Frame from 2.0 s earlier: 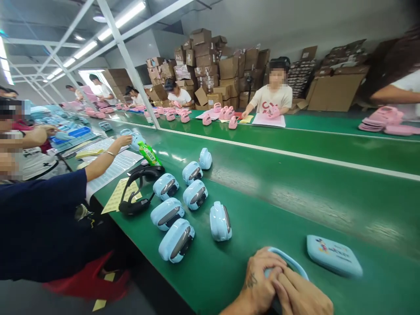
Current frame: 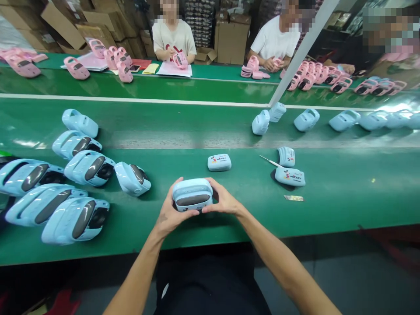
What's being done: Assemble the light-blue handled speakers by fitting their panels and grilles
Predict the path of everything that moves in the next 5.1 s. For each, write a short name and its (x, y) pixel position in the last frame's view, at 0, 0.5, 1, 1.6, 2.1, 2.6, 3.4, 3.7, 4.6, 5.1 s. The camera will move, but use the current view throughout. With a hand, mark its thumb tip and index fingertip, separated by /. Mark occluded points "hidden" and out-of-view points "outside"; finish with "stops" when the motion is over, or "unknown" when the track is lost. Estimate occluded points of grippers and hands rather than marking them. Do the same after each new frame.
light-blue handled speaker: (192, 195) (192, 200) (185, 201) (182, 201) (184, 199) (181, 102) (172, 106) stops
light-blue handled speaker: (261, 123) (261, 123) (261, 123) (261, 123) (261, 123) (261, 123) (228, 106) (167, 197) (186, 197) (174, 198)
light-blue Mickey panel: (219, 161) (219, 161) (219, 161) (219, 161) (219, 161) (219, 161) (219, 161) (219, 161) (219, 161) (212, 157)
left hand: (199, 210)/(183, 179) (199, 211)/(194, 189) (183, 199)/(189, 189) (173, 203)/(182, 186) (166, 209)/(178, 184) (176, 204)/(178, 203) (176, 202)/(178, 195) (195, 209)/(176, 185) unknown
right hand: (200, 214)/(197, 185) (201, 213)/(196, 188) (205, 195)/(195, 180) (212, 186)/(197, 182) (198, 176)/(195, 185) (184, 122)/(188, 119) (228, 115)/(228, 111) (192, 166)/(182, 161) (173, 180)/(174, 177) (217, 165)/(207, 155)

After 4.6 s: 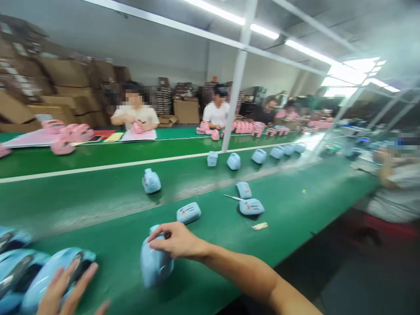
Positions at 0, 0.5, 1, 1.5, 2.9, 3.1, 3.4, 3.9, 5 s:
light-blue handled speaker: (157, 257) (146, 268) (139, 275) (136, 281) hidden hidden (145, 284) (133, 294) (139, 297)
light-blue Mickey panel: (188, 212) (185, 210) (186, 214) (185, 217) (184, 233) (185, 238) (177, 260) (153, 284) (157, 288)
right hand: (145, 249)/(146, 245) (191, 217)/(180, 209) (194, 223)/(179, 218) (196, 222)/(180, 220) (189, 229)/(179, 211) (191, 236)/(185, 219) (176, 295)/(174, 234) outside/(144, 262) outside/(143, 267)

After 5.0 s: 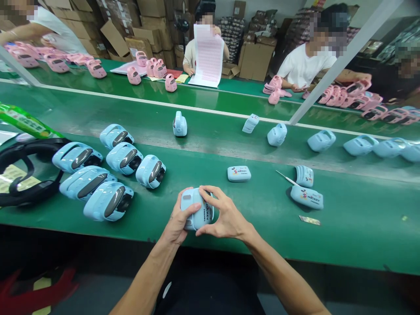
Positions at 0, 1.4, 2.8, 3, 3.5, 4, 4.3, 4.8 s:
light-blue handled speaker: (195, 209) (196, 206) (195, 208) (199, 205) (207, 194) (206, 196) (206, 197) (188, 194)
left hand: (200, 202)/(192, 190) (198, 200)/(192, 187) (203, 203)/(191, 189) (203, 200)/(195, 187) (202, 200)/(196, 181) (206, 200)/(197, 183) (200, 200)/(197, 182) (191, 199)/(179, 186)
right hand: (195, 243)/(195, 190) (195, 238)/(196, 188) (196, 245)/(194, 191) (199, 245)/(197, 189) (213, 210)/(223, 177) (214, 211)/(220, 178) (216, 212)/(221, 177) (227, 151)/(224, 133)

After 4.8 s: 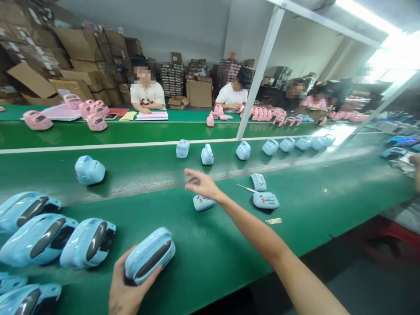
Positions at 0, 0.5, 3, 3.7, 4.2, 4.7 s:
light-blue handled speaker: (150, 256) (143, 269) hidden hidden (154, 253) (153, 257)
light-blue Mickey panel: hidden hidden hidden hidden (159, 267) (167, 261)
light-blue handled speaker: (207, 155) (194, 160) hidden (93, 214) stops
stack of light-blue Mickey panels: (182, 149) (182, 149) (221, 177) (228, 185) (227, 191) (227, 191)
left hand: (155, 262)/(137, 251) (149, 275)/(134, 261) unknown
right hand: (187, 187)/(180, 170) (199, 158)/(195, 158) (213, 187)/(226, 165) (226, 192)/(228, 178) (190, 252)/(188, 214) (160, 294)/(165, 238)

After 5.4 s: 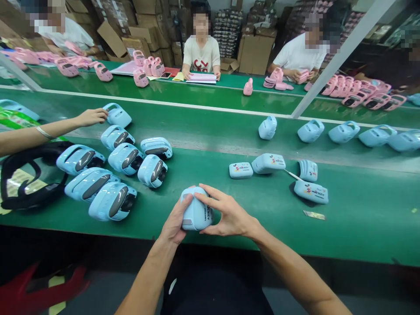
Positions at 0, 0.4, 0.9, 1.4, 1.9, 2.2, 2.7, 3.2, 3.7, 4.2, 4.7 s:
light-blue handled speaker: (196, 208) (195, 208) (194, 209) (194, 209) (192, 210) (191, 210) (191, 211) (195, 203) (200, 198) (200, 198) (193, 191)
light-blue Mickey panel: (207, 211) (206, 211) (205, 211) (206, 210) (204, 211) (203, 211) (203, 212) (199, 202) (200, 211) (201, 210) (196, 203)
left hand: (194, 193)/(196, 189) (193, 193)/(195, 188) (192, 193)/(195, 191) (191, 193)/(196, 191) (188, 195)/(190, 189) (188, 197)/(189, 189) (197, 204)/(192, 190) (190, 198)/(190, 189) (197, 202)/(191, 184) (196, 200)/(192, 185) (178, 181)/(189, 183)
right hand: (202, 235)/(192, 195) (201, 235)/(192, 201) (201, 236)/(187, 201) (200, 241)/(193, 189) (199, 243)/(193, 189) (199, 244)/(193, 189) (198, 243)/(192, 189) (199, 230)/(198, 179) (205, 214)/(214, 175) (208, 206)/(208, 182) (203, 204)/(206, 179)

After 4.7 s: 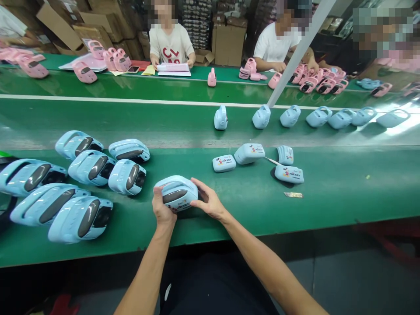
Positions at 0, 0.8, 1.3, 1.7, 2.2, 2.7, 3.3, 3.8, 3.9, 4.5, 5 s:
light-blue handled speaker: (176, 193) (191, 192) (194, 192) (194, 192) (197, 188) (183, 180) (190, 179) (185, 162) (178, 141) (165, 128) (165, 128)
light-blue Mickey panel: (180, 206) hidden hidden hidden hidden hidden hidden (187, 171) (178, 150) hidden hidden
light-blue handled speaker: (220, 118) (220, 118) (220, 118) (220, 118) (220, 118) (220, 118) (220, 118) (220, 118) (220, 118) (186, 111) (180, 173)
left hand: (157, 186)/(170, 186) (194, 211)/(179, 178) (200, 200)/(194, 186) (201, 200)/(194, 186) (205, 195)/(200, 179) (164, 177)/(179, 172) (170, 174)/(184, 172) (156, 175)/(158, 167) (163, 177)/(162, 173) (170, 183)/(175, 181) (158, 173)/(180, 165)
right hand: (187, 206)/(189, 179) (197, 208)/(191, 182) (200, 200)/(204, 177) (200, 199)/(203, 178) (202, 185)/(196, 176) (208, 162)/(195, 170) (208, 165)/(192, 170) (186, 147)/(185, 153) (178, 130)/(178, 136) (194, 117)/(188, 114) (188, 157)/(198, 165)

